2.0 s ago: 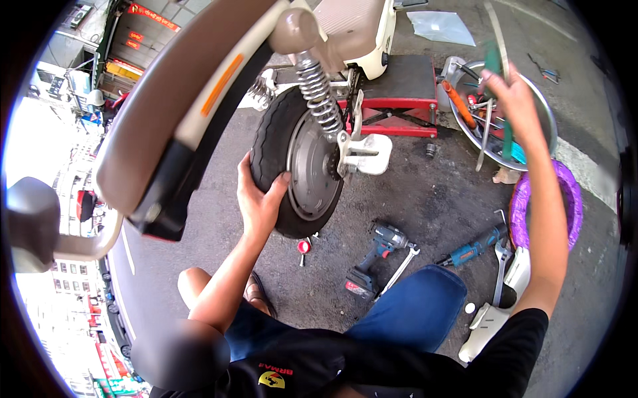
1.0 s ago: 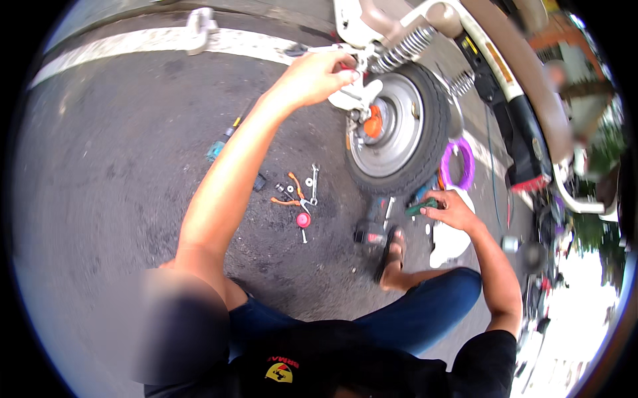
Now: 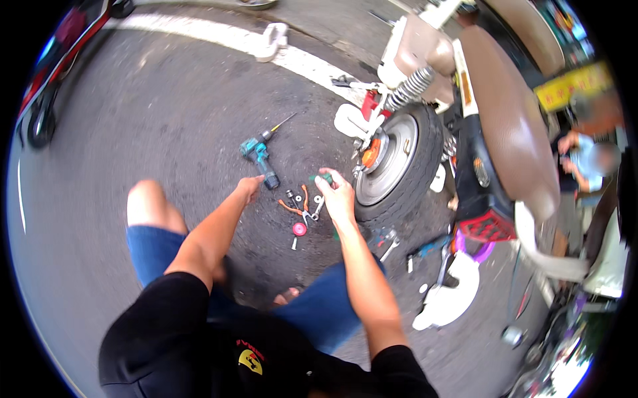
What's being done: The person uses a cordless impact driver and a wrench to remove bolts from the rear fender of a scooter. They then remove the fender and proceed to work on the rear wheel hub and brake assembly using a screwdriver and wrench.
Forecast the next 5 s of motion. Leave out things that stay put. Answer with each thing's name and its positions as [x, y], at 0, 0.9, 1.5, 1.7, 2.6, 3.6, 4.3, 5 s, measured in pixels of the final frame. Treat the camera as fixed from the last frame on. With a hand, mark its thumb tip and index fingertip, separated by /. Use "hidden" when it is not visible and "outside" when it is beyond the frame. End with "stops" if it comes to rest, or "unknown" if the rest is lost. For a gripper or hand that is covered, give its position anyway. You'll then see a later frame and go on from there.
green-handled tire lever: [323, 179] [321, 198] [358, 196] [364, 227] [367, 215] [356, 186] [353, 189] [352, 192]
teal cordless drill: [258, 154] [271, 93] hidden hidden [285, 93] stops
scooter rear wheel with black tire: [397, 162] [397, 162] [397, 162] [398, 172] [393, 174] [386, 162] [406, 211] [401, 212]
left hand: [265, 177]/[259, 184] [263, 108]/[251, 107] [359, 139]/[377, 144] [411, 171]/[424, 154] [414, 169]/[444, 163] [426, 131]/[431, 125] [387, 140]/[392, 145] [388, 144]/[392, 150]
right hand: [319, 181]/[322, 174] [329, 212]/[329, 205] [354, 233]/[360, 220] [336, 272]/[352, 259] [348, 223]/[373, 220] [340, 170]/[341, 175] [344, 197]/[345, 193] [341, 176]/[338, 183]

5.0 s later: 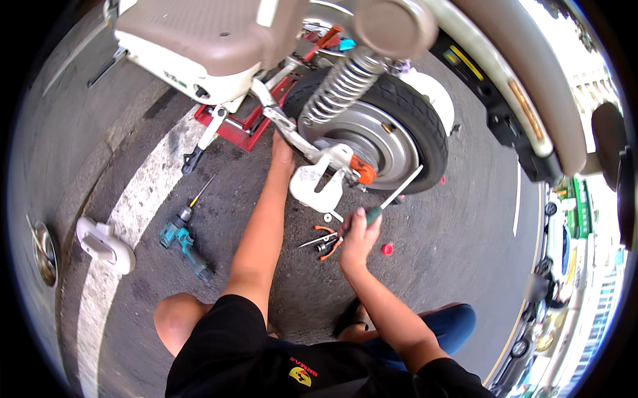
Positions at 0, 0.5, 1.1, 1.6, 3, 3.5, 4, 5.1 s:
green-handled tire lever: [385, 204] [359, 187] [360, 174] [353, 166] [406, 195] [394, 201] [394, 201] [397, 214]
green-handled tire lever: [319, 240] [319, 240] [319, 240] [319, 240] [448, 232] [456, 238] [474, 230] [426, 252]
scooter rear wheel with black tire: [367, 134] [340, 122] [366, 135] [352, 127] [363, 133] [360, 132] [360, 130] [370, 137]
left hand: [292, 121]/[294, 117] [314, 174]/[316, 174] [375, 184]/[375, 155] [365, 176]/[367, 155] [392, 173]/[396, 152] [406, 165]/[435, 140] [407, 163]/[434, 145] [410, 194]/[431, 153]
right hand: [359, 208]/[361, 211] [338, 208]/[347, 193] [342, 204]/[349, 190] [341, 192]/[340, 192] [443, 242]/[438, 229] [450, 250]/[442, 238] [466, 230]/[457, 226] [414, 257]/[409, 256]

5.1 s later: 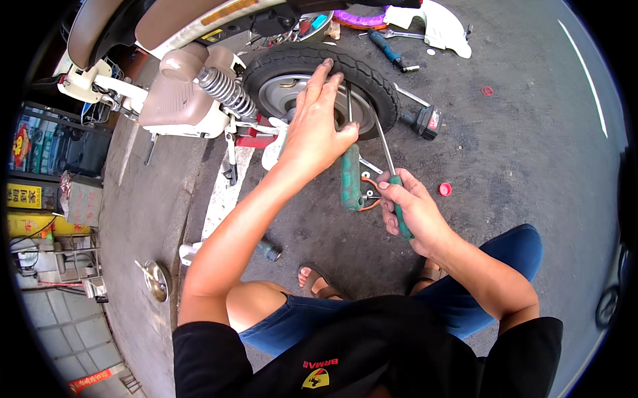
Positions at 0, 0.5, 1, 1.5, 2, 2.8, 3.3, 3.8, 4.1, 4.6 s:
green-handled tire lever: [350, 147] [355, 148] [343, 136] [359, 126] [364, 122] [369, 110] [366, 110] [361, 112] stops
green-handled tire lever: [393, 175] [380, 173] [378, 179] [368, 182] [329, 170] [337, 170] [366, 149] [439, 137] [446, 120] [413, 143]
left hand: [352, 122]/[342, 75] [368, 169]/[354, 143] [340, 153]/[341, 155] [334, 142]/[340, 134] [333, 139]/[335, 125] [350, 135]/[333, 129] [362, 136]/[346, 132] [360, 134]/[346, 134] stops
right hand: [384, 185]/[385, 186] [366, 194]/[369, 183] [367, 202]/[369, 189] [361, 200]/[364, 190] [318, 184]/[327, 181] [329, 187]/[337, 182] [360, 182]/[371, 167] [465, 159]/[470, 143] [478, 124]/[479, 130] [428, 150]/[423, 158]

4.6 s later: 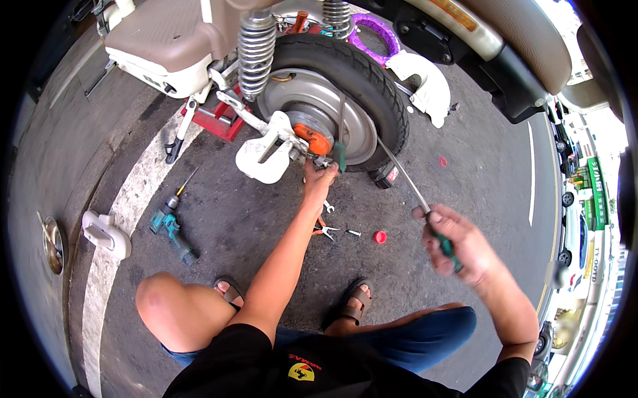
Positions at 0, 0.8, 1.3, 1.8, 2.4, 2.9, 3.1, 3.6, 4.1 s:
green-handled tire lever: [340, 137] [346, 125] [343, 124] [344, 130] [352, 128] [345, 124] [344, 123] [341, 119] [339, 110]
green-handled tire lever: [425, 207] [337, 196] [375, 168] [442, 186] [356, 221] [367, 173] [393, 195] [425, 196] [378, 218]
left hand: [335, 164]/[309, 158] [351, 166]/[332, 160] [352, 168]/[342, 151] [353, 171]/[345, 157] [355, 172]/[348, 165] [354, 168]/[350, 160] [355, 166]/[349, 159] [360, 161]/[358, 157] [360, 154]/[367, 156]
right hand: [430, 216]/[416, 218] [310, 215]/[328, 198] [368, 196]/[378, 184] [463, 198]/[455, 204] [349, 224]/[347, 231] [346, 194]/[360, 187] [398, 212]/[409, 208] [434, 203]/[429, 218] [372, 219]/[365, 229]

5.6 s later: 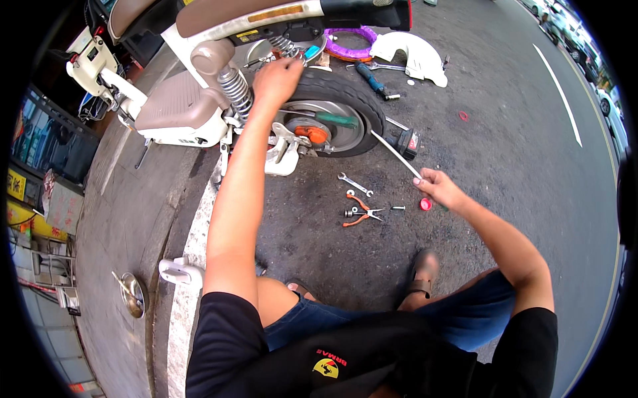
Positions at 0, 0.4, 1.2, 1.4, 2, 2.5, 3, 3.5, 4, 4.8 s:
green-handled tire lever: [411, 169] [418, 146] [359, 149] [369, 150] [410, 152] [352, 176] [338, 204] [348, 190] stops
left hand: [300, 62]/[296, 65] [309, 64]/[300, 63] [289, 72]/[288, 70] [341, 71]/[333, 61] [309, 65]/[304, 65] [352, 81]/[340, 76] [300, 65]/[298, 68] [312, 99]/[314, 71] [314, 92]/[315, 66] [231, 192]/[232, 187]
right hand: [415, 178]/[420, 188] [412, 143]/[421, 158] [350, 163]/[358, 167] [367, 163]/[376, 163] [403, 154]/[411, 170] [346, 166]/[342, 180] [349, 211]/[355, 214] [363, 115]/[371, 104] [328, 96]/[336, 74] [369, 206]/[363, 191]

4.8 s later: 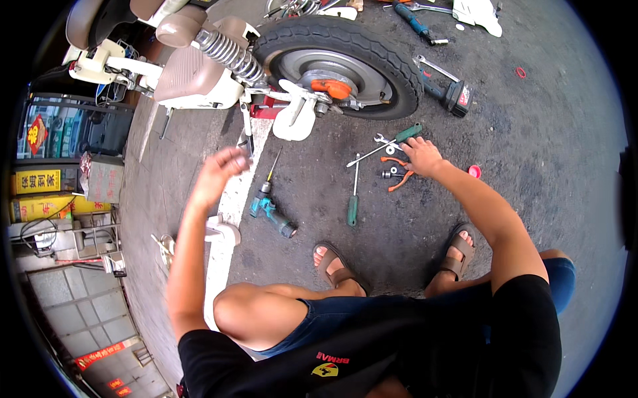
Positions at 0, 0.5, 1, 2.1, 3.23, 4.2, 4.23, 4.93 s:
green-handled tire lever: [387, 145] [387, 145] [397, 161] [413, 25] [406, 27] [463, 58] [471, 68] [409, 170]
scooter rear wheel with black tire: [337, 70] [337, 70] [337, 70] [336, 78] [333, 89] [341, 83] [340, 82] [336, 73]
left hand: [244, 160]/[248, 152] [277, 163]/[285, 157] [278, 190]/[287, 186] [425, 116]/[391, 113] [394, 92]/[364, 88] [412, 90]/[367, 84] [413, 90]/[368, 83] [400, 108]/[346, 92]
right hand: [410, 166]/[405, 148] [404, 170]/[403, 159] [424, 172]/[426, 161] [431, 10]/[435, 19] [423, 0]/[412, 1] [485, 51]/[473, 58] [495, 65]/[481, 69] [392, 171]/[394, 184]

